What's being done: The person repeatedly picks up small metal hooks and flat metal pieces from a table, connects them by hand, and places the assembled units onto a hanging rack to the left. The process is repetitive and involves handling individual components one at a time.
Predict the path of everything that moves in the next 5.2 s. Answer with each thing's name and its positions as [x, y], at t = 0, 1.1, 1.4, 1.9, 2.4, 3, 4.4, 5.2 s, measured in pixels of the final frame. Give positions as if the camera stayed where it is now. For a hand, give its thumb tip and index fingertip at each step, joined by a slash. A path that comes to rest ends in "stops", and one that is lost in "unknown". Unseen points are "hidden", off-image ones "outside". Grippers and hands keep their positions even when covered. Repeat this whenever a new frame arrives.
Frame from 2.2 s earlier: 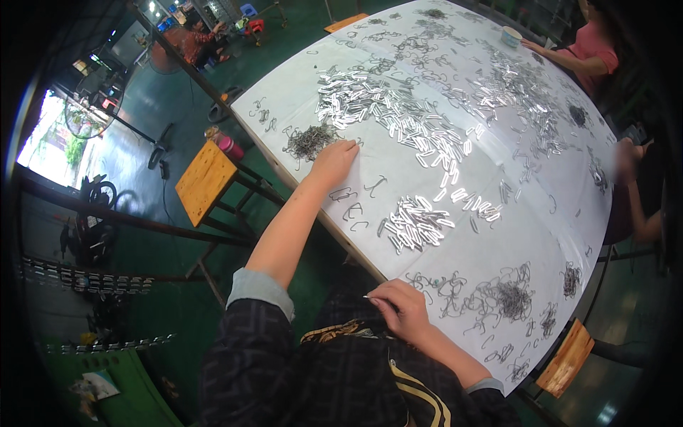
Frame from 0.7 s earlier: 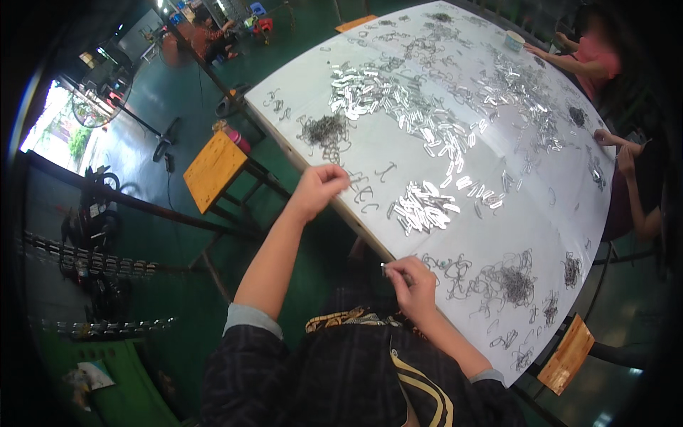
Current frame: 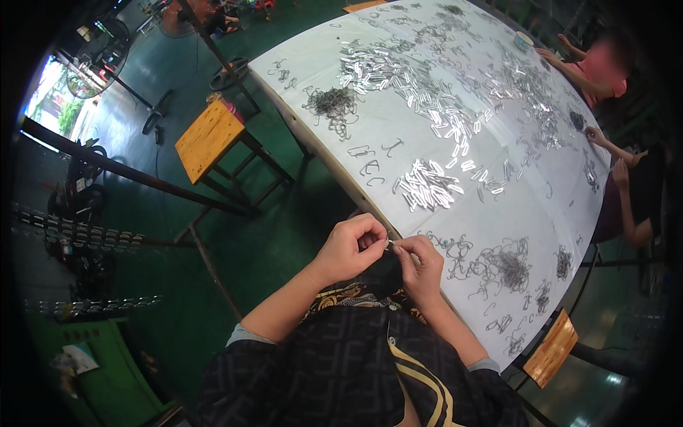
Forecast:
chain of metal pieces and hooks: [390, 247] [394, 246] [397, 241] [401, 245] [405, 247] [397, 248] stops
small dark wire hook: [385, 241] [400, 238] [398, 236] [400, 243] [402, 245] hidden hidden hidden
flat shiny metal piece: hidden [417, 224] [405, 233] [405, 238] [408, 239] [398, 243] stops
small dark wire hook: hidden hidden hidden hidden hidden hidden [378, 164] [398, 233]
left hand: [383, 243]/[381, 239] [392, 249]/[393, 245] [395, 249]/[392, 243] [395, 250]/[392, 245] [395, 253]/[393, 246] [384, 241]/[386, 233] [376, 156]/[377, 156] [395, 241]/[398, 234]
right hand: [397, 247]/[397, 244] [418, 219]/[418, 217] [405, 238]/[406, 233] [407, 243]/[407, 237] [409, 244]/[409, 240] [406, 249]/[406, 244] [403, 256]/[407, 251] [402, 253]/[404, 247]

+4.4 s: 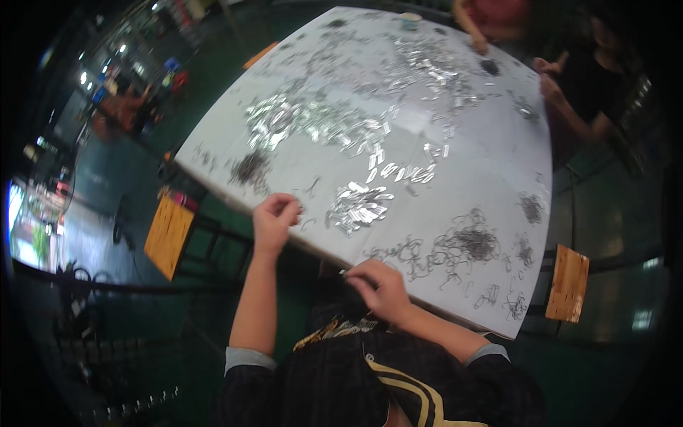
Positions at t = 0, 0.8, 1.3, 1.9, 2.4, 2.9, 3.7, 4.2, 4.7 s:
chain of metal pieces and hooks: [345, 273] [344, 274] [312, 274] [253, 269] [145, 348] outside [107, 409] [103, 419] outside
flat shiny metal piece: [344, 272] [340, 270] [299, 271] [206, 267] [82, 361] hidden hidden hidden hidden
small dark wire hook: [300, 209] [333, 265] [287, 264] [176, 259] [71, 365] hidden hidden hidden hidden
left hand: [295, 204]/[296, 202] [334, 272]/[334, 266] [292, 273]/[287, 268] [190, 271]/[184, 263] [77, 369]/[72, 364] unknown
right hand: [351, 281]/[351, 276] [349, 279]/[348, 273] [404, 228]/[406, 221] [407, 194]/[420, 175] [411, 185]/[421, 163] [412, 178]/[424, 160] [428, 165]/[435, 160] [419, 169]/[430, 161] [417, 168]/[425, 161]

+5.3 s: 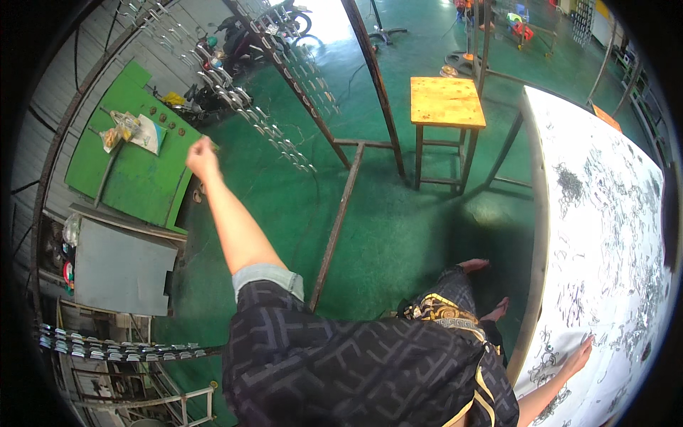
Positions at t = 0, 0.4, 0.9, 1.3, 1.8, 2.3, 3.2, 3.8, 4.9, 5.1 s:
chain of metal pieces and hooks: [219, 94] [219, 94] [232, 128] [240, 127] [225, 112] [231, 105] [309, 73] stops
small dark wire hook: hidden hidden [300, 196] [305, 196] [303, 197] [299, 199] [345, 202] [481, 240] [467, 247] [466, 249]
left hand: [205, 138]/[206, 141] [282, 183]/[273, 178] [306, 194]/[305, 191] [307, 193]/[306, 192] [304, 192]/[298, 199] [301, 194]/[297, 198] [354, 199]/[347, 205] [483, 247]/[478, 245] [470, 252]/[464, 250] [470, 253]/[463, 251]
right hand: [591, 337]/[589, 340] [591, 338]/[588, 341] [590, 342]/[587, 342] [589, 341]/[585, 342] [587, 342]/[583, 342] [583, 341]/[579, 343] [592, 338]/[595, 338] [424, 290]/[432, 286] [426, 302]/[436, 294] [423, 305]/[432, 302]

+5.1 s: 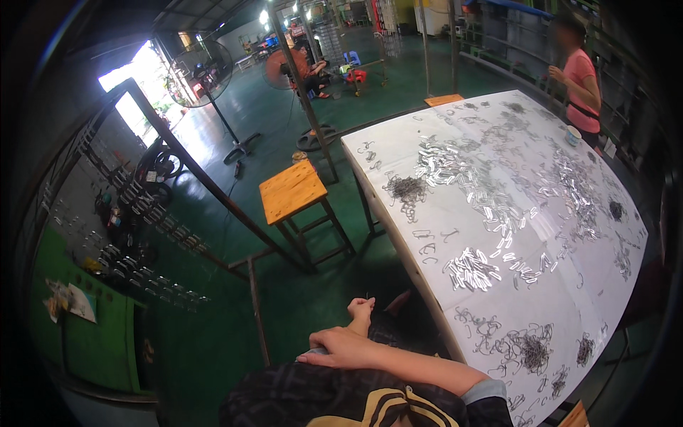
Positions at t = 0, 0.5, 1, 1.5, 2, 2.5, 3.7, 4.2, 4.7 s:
small dark wire hook: [368, 297] [368, 295] [367, 295] [369, 296] [362, 280] [357, 265] [378, 277] [389, 284] [412, 299]
flat shiny metal piece: hidden hidden hidden hidden hidden hidden hidden [493, 282] [459, 294]
left hand: [374, 298]/[366, 300] [374, 297]/[367, 299] [374, 297]/[366, 299] [375, 297]/[367, 299] [368, 281]/[361, 284] [364, 270]/[356, 271] [382, 283]/[375, 282] [392, 290]/[383, 290] [410, 306]/[403, 303]
right hand: [301, 360]/[321, 355] [300, 357]/[318, 348] [300, 359]/[319, 350] [301, 358]/[318, 353] [333, 352]/[339, 341] [480, 306]/[481, 307] [504, 297]/[508, 295] [493, 283]/[497, 281] [457, 297]/[458, 293]

